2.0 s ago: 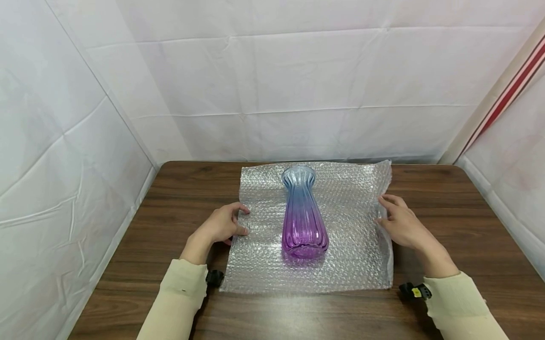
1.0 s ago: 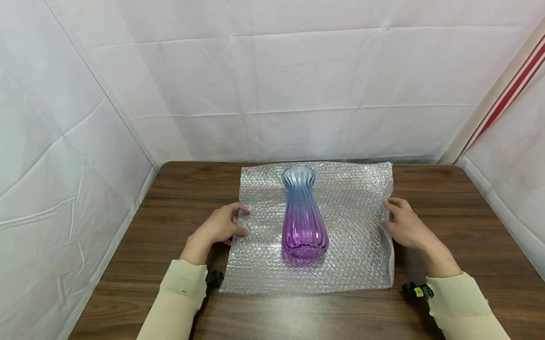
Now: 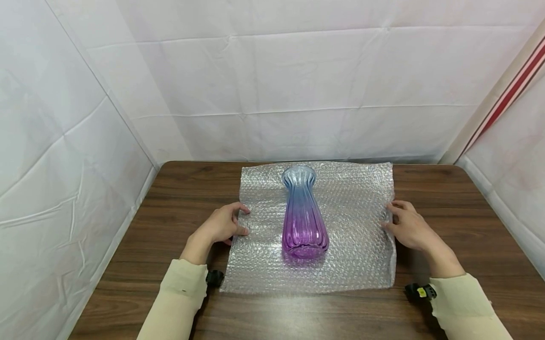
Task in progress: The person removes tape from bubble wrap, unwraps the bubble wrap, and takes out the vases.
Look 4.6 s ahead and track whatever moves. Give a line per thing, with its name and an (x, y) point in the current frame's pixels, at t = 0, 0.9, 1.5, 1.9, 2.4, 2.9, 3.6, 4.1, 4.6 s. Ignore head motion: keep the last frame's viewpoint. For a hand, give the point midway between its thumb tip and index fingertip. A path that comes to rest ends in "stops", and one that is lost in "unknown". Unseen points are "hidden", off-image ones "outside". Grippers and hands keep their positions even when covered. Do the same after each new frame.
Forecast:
right hand: (382, 211) (387, 213) (390, 215) (393, 216) (395, 216) (395, 217) (396, 217) stops

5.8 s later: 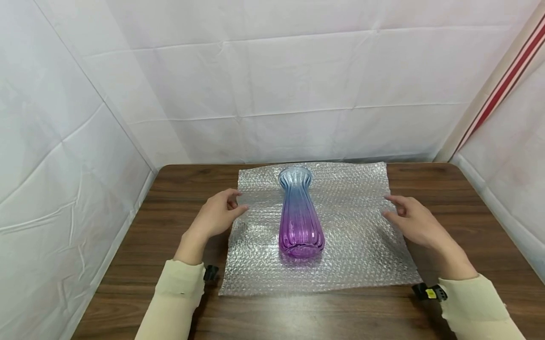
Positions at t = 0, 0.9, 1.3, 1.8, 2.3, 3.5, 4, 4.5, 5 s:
left hand: (249, 198) (267, 196) (272, 196) (276, 197) (282, 196) (293, 199) stops
right hand: (380, 201) (356, 200) (346, 200) (339, 201) (330, 200) (311, 202) (312, 202) unknown

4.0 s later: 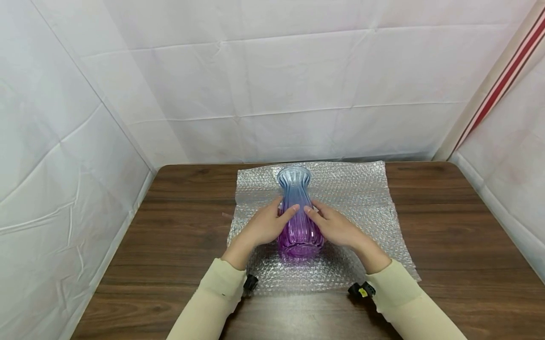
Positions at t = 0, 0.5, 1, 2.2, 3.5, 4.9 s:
blue and purple glass vase: (298, 215) (299, 215) (299, 214) (291, 209) (274, 207) (260, 204)
left hand: (292, 198) (291, 197) (292, 196) (287, 199) (272, 204) (260, 208)

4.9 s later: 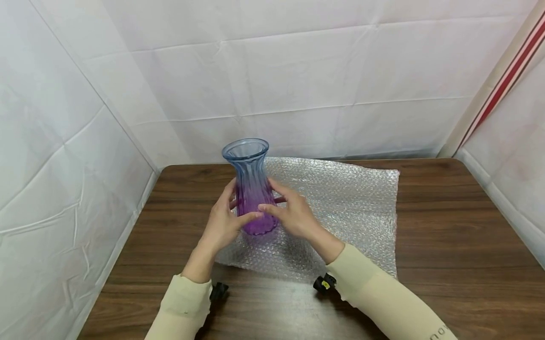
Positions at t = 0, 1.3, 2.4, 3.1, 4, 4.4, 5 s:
blue and purple glass vase: (253, 189) (227, 188) (209, 184) (197, 179) (192, 176) stops
left hand: (253, 193) (229, 194) (214, 192) (203, 186) (197, 181) stops
right hand: (265, 189) (243, 188) (230, 184) (223, 186) (221, 185) stops

